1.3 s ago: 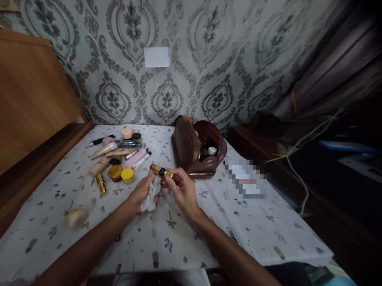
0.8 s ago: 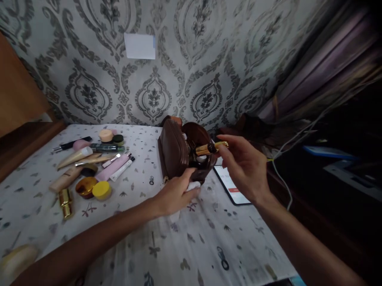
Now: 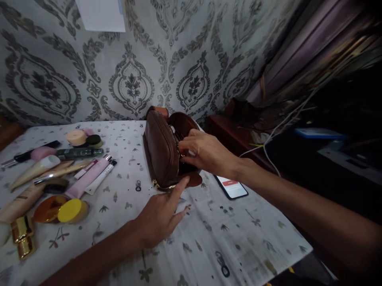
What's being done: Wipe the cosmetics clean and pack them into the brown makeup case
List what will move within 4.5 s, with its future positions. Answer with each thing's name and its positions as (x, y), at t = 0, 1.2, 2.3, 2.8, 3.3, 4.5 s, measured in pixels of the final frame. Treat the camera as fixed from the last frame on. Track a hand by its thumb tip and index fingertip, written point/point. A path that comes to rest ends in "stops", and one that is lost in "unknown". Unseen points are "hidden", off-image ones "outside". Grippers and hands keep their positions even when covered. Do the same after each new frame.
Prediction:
gold lipstick: (23, 237) (23, 237) (23, 237) (23, 237) (17, 243) (106, 218)
white wipe: hidden hidden hidden outside outside (64, 260)
beige makeup sponge: outside outside outside (2, 229) stops
left hand: (185, 208)/(186, 176) (172, 222)/(178, 191) outside outside outside (55, 220)/(88, 197)
right hand: (183, 158)/(185, 158) (181, 155)/(177, 156) (81, 257)/(82, 256) (85, 259)/(85, 257) (84, 262)/(86, 260) (87, 251)/(100, 236)

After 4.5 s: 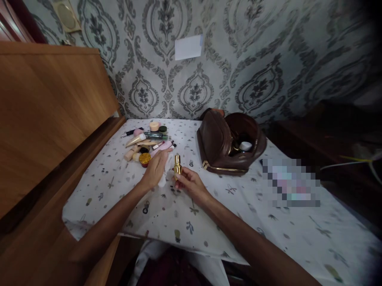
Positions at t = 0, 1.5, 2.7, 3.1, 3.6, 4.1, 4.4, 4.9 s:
gold lipstick: (177, 169) (180, 158) (180, 167) (179, 167) (182, 163) (180, 159) (185, 161) (189, 164)
white wipe: (165, 173) (180, 173) (169, 167) (171, 174) (181, 180) (177, 179) (181, 179) (180, 178)
left hand: (167, 152)/(175, 151) (187, 169)/(183, 152) (172, 152)/(174, 156) (179, 159)/(180, 155) (186, 169)/(188, 157) (179, 161)/(178, 168) (187, 170)/(186, 166) (182, 164)/(184, 170)
right hand: (175, 174)/(175, 176) (184, 168)/(181, 171) (183, 169)/(179, 166) (183, 167)/(181, 168) (187, 164)/(185, 167) (183, 167)/(181, 171) (186, 165)/(182, 164) (183, 167)/(183, 165)

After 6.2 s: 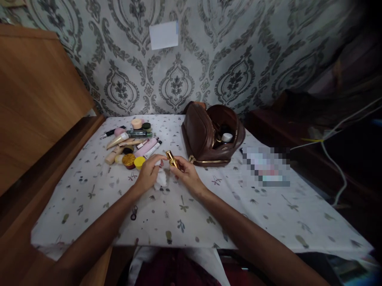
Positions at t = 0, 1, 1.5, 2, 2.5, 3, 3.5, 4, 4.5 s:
gold lipstick: (173, 160) (170, 167) (172, 167) (172, 167) (170, 168) (172, 167) (170, 165) (167, 167) (165, 174)
white wipe: (161, 176) (157, 183) (156, 182) (155, 183) (156, 181) (156, 181) (157, 178) (156, 179) (155, 182)
left hand: (158, 167)/(168, 161) (160, 156)/(161, 166) (163, 157)/(159, 167) (163, 157)/(158, 168) (162, 156)/(158, 168) (165, 158)/(161, 164) (164, 160)/(163, 159) (166, 161)/(163, 161) (166, 165)/(163, 164)
right hand: (169, 167)/(168, 160) (171, 172)/(171, 168) (171, 171)/(171, 168) (171, 171)/(170, 167) (171, 172)/(169, 167) (172, 171)/(170, 167) (170, 171)/(169, 166) (166, 172)/(166, 172) (166, 175)/(165, 177)

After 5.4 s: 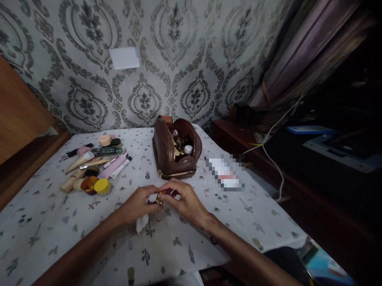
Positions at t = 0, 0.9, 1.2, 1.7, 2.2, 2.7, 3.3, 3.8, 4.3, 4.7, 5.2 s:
gold lipstick: (161, 197) (196, 142) (185, 145) hidden hidden hidden (184, 153) (183, 154) hidden hidden hidden
white wipe: (142, 222) hidden hidden hidden hidden hidden (160, 200) (161, 190) hidden hidden hidden
left hand: (163, 206)/(167, 198) (182, 186)/(185, 168) (182, 186)/(185, 166) (182, 188)/(185, 169) (170, 174)/(179, 161) (163, 172)/(175, 165) (181, 174)/(178, 172) (178, 176)/(174, 177) (177, 176)/(176, 173) (174, 176)/(177, 167) (175, 175)/(174, 172)
right hand: (160, 195)/(157, 193) (201, 141)/(202, 133) (186, 145)/(183, 143) (180, 156)/(181, 157) (180, 157)/(181, 159) (183, 155)/(185, 159) (184, 154)/(189, 159) (185, 157)/(187, 161) (181, 157)/(182, 162) (180, 153)/(181, 157) (180, 155)/(179, 157)

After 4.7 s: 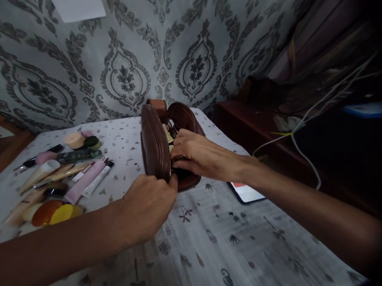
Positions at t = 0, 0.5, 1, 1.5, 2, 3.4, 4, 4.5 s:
white wipe: hidden hidden hidden hidden hidden hidden (61, 240) (94, 223)
small jar with yellow lid: (66, 214) (66, 214) (66, 214) (66, 214) (66, 214) (57, 219) (84, 224) (90, 242)
left hand: (167, 196)/(171, 179) (169, 195)/(168, 187) (170, 193)/(168, 187) (162, 197)/(169, 181) (164, 199)/(170, 179) (61, 226)/(54, 202) (72, 240)/(80, 213) (90, 216)/(106, 201)
right hand: (174, 162)/(177, 169) (175, 161)/(174, 165) (176, 161)/(175, 167) (177, 163)/(175, 165) (176, 162)/(176, 163) (88, 247)/(91, 242) (81, 243)/(83, 208) (76, 264)/(90, 235)

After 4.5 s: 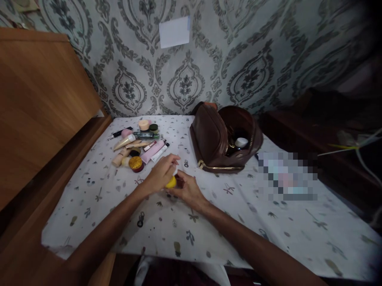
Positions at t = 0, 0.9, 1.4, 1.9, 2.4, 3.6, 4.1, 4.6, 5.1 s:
white wipe: (175, 171) (175, 184) (163, 184) (162, 182) (167, 179) (167, 185) (177, 189) (173, 185) hidden
small jar with yellow lid: (171, 182) (180, 167) (172, 175) (171, 176) (175, 170) (174, 171) (183, 172) (184, 171) (288, 161)
left hand: (176, 165)/(182, 161) (174, 164)/(176, 155) (172, 163)/(172, 167) (172, 162)/(170, 168) (173, 163)/(170, 154) (167, 157)/(171, 171) (174, 162)/(174, 176) (177, 168)/(173, 166) (218, 145)/(231, 141)
right hand: (165, 190)/(169, 179) (175, 174)/(178, 163) (170, 184)/(171, 167) (170, 185)/(170, 170) (175, 174)/(179, 169) (173, 179)/(176, 167) (178, 176)/(176, 163) (177, 176)/(178, 168) (259, 169)/(260, 155)

